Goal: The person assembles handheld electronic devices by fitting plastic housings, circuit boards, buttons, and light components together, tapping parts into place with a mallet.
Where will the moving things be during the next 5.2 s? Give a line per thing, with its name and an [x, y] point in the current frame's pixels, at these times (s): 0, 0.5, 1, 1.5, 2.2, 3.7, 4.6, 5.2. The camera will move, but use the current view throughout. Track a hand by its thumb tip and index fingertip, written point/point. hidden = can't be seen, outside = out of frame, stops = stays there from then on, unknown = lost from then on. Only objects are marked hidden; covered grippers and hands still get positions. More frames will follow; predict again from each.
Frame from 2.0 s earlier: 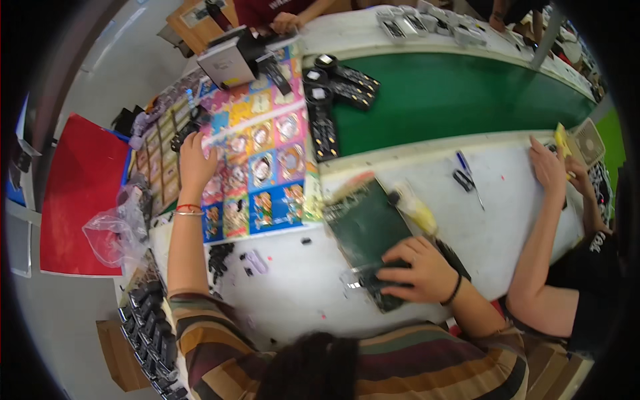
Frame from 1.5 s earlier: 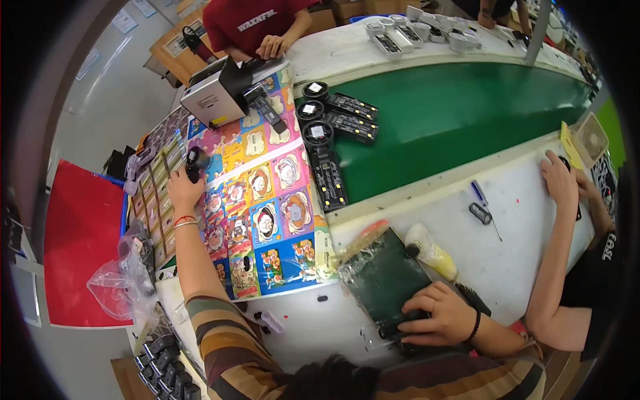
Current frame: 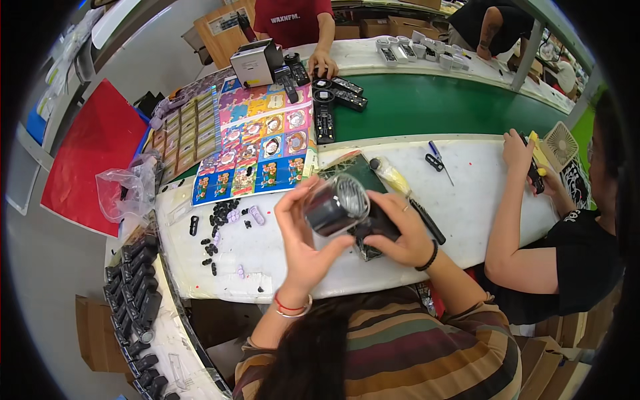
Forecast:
black handheld fan: [352, 210] [385, 169] [368, 191] [352, 223] [344, 227] [373, 219] [374, 222] [367, 224]
tape-wrapped mallet: [407, 195] [407, 195] [407, 195] [407, 195] [407, 195] [407, 195] [468, 246] [421, 238]
left hand: [355, 237]/[300, 185] [360, 237]/[364, 224] [292, 187]/[307, 174] [320, 209]/[332, 209] [321, 216]/[327, 211] [342, 208]/[352, 205] stops
right hand: [365, 242]/[367, 193] [392, 200]/[396, 164] [380, 222]/[381, 177] [360, 241]/[344, 212] [355, 243]/[338, 214] [419, 216]/[428, 198] [459, 281]/[461, 270] [439, 273]/[444, 274]

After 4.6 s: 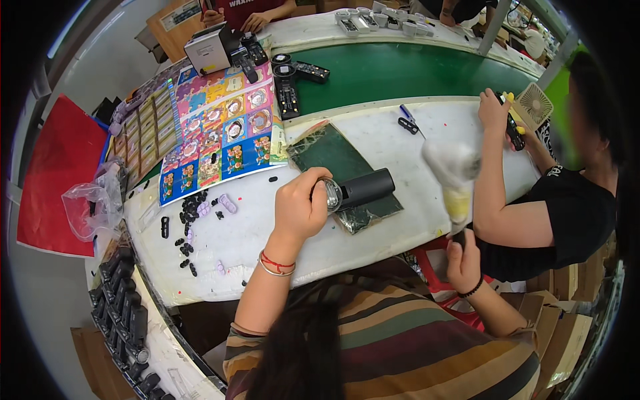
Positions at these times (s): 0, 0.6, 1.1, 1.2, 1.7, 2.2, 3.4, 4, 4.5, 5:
black handheld fan: [356, 190] [348, 193] [354, 191] [344, 190] [355, 190] [349, 192] [346, 154] [160, 355] [159, 373] [151, 342]
tape-wrapped mallet: [457, 205] [406, 203] [428, 209] [402, 216] [448, 191] [389, 165] stops
left hand: [320, 182]/[328, 176] [316, 181]/[325, 177] [316, 180]/[324, 176] [316, 178]/[325, 175] [314, 182]/[323, 178] [304, 183]/[314, 180] [352, 185]/[343, 169] [162, 361]/[161, 347] [155, 374]/[158, 364] [140, 344]/[139, 338]
right hand: [449, 243]/[449, 232] [428, 237]/[433, 237] [430, 239]/[436, 234] [422, 243]/[431, 240] [452, 226]/[456, 230] [392, 192]/[400, 167] [360, 160]/[350, 148] [354, 182]/[331, 180] [347, 178]/[334, 188] [347, 187]/[342, 191]

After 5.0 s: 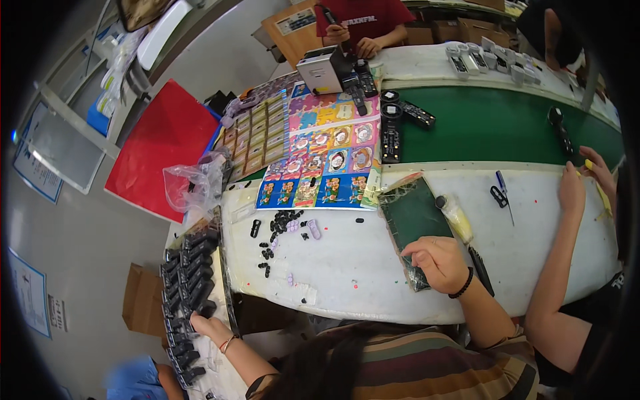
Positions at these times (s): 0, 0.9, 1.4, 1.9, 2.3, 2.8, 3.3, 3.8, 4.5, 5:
black handheld fan: [356, 96] [347, 96] [348, 125] [391, 254] [358, 243] [360, 238] [362, 238] [365, 239] [367, 236] [357, 243]
small black button: hidden hidden hidden hidden hidden [268, 270] [275, 268] [330, 273] [252, 231] [286, 254]
left hand: [192, 309]/[194, 305] [362, 111]/[358, 105] [339, 147]/[341, 139] [329, 284]/[330, 271] [267, 274]/[262, 271] [274, 273]/[268, 269] [275, 273]/[273, 268] [328, 281]/[326, 277] [249, 235]/[248, 234] [270, 261]/[269, 259]
right hand: [413, 254]/[409, 255] [400, 259]/[402, 258] [418, 229]/[409, 213] [386, 261]/[385, 241] [350, 253]/[359, 230] [355, 244]/[368, 233] [415, 217]/[419, 204] [363, 263]/[374, 235] [367, 255]/[375, 235] [365, 270]/[357, 242]

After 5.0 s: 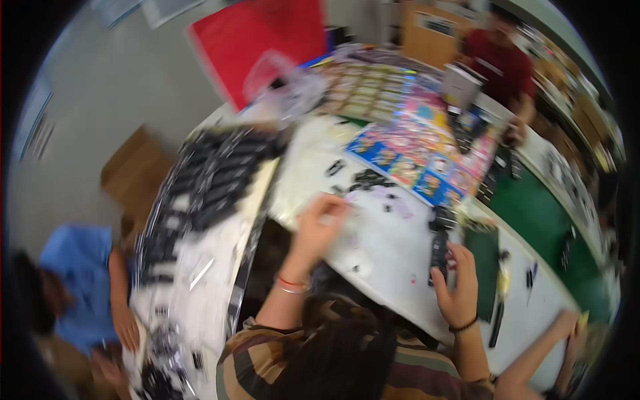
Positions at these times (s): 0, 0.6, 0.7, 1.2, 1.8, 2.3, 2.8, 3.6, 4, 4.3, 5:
small black button: [358, 211] [405, 280] [401, 283] [403, 279] [397, 281] [397, 283] [416, 270] [420, 271] [416, 267] [414, 271] [410, 274]
bunch of clear plastic covers: hidden [164, 341] [164, 341] [162, 331] [150, 315] [129, 291] [338, 183] [352, 188] stops
bunch of clear plastic covers: hidden hidden hidden hidden hidden hidden hidden [164, 366] [166, 361] [166, 356] [153, 349]
left hand: [344, 208]/[343, 205] [273, 307]/[262, 292] [214, 345]/[180, 321] [182, 355]/[154, 323] [157, 335]/[143, 321] [141, 287]/[133, 277] [330, 169]/[336, 170] [233, 355]/[184, 339] [183, 362]/[160, 366] [179, 354]/[157, 360] [161, 355]/[144, 340]
right hand: [436, 272]/[448, 244] [412, 284]/[409, 279] [411, 284]/[408, 279] [414, 278]/[412, 274] [407, 283]/[406, 279] [407, 286]/[407, 281] [425, 274]/[425, 269] [430, 274]/[424, 267] [427, 270]/[421, 264] [423, 274]/[418, 267] [421, 276]/[416, 270]

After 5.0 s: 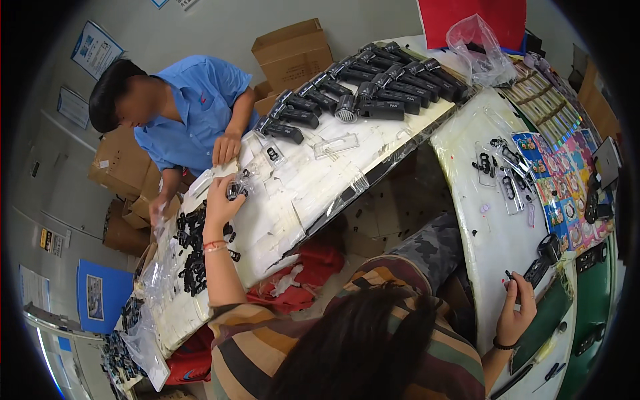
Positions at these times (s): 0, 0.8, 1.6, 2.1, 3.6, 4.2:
small black button: [508, 274] [497, 269] [498, 267] [494, 266] [533, 295] [521, 351]
bunch of clear plastic covers: [238, 187] hidden hidden hidden [488, 153] [492, 173]
left hand: [241, 197]/[234, 176] [247, 191]/[238, 165] [251, 176]/[240, 159] [239, 173]/[222, 159] [468, 137]/[466, 127] [442, 111]/[439, 110]
right hand: [514, 283]/[514, 275] [498, 278]/[501, 274] [499, 277]/[502, 269] [495, 276]/[497, 269] [530, 303]/[537, 297] [520, 360]/[523, 352]

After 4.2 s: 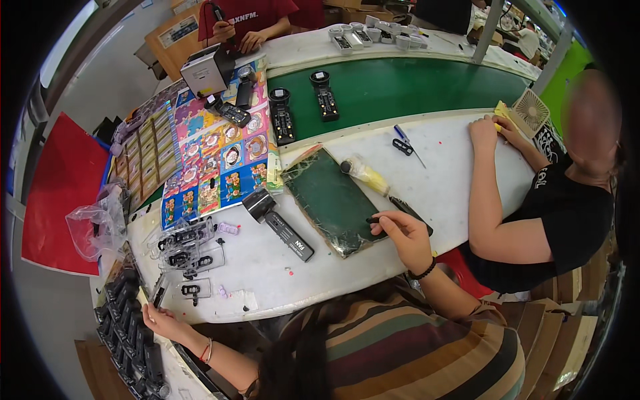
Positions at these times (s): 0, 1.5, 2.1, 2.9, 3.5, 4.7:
black handheld fan: [277, 223] [277, 223] [277, 223] [277, 223] [277, 220] [341, 223]
clear plastic cover: [159, 293] [356, 233] [351, 238] [347, 231] [352, 232] hidden
left hand: [147, 303]/[146, 303] [342, 245]/[334, 236] [348, 249]/[339, 234] [345, 248]/[350, 234] [270, 202]/[253, 183] [304, 208]/[314, 209]
right hand: [383, 219]/[374, 215] [384, 227]/[381, 220] [373, 241]/[361, 233] [369, 239]/[361, 231] [362, 241]/[363, 228] [348, 240]/[339, 208]

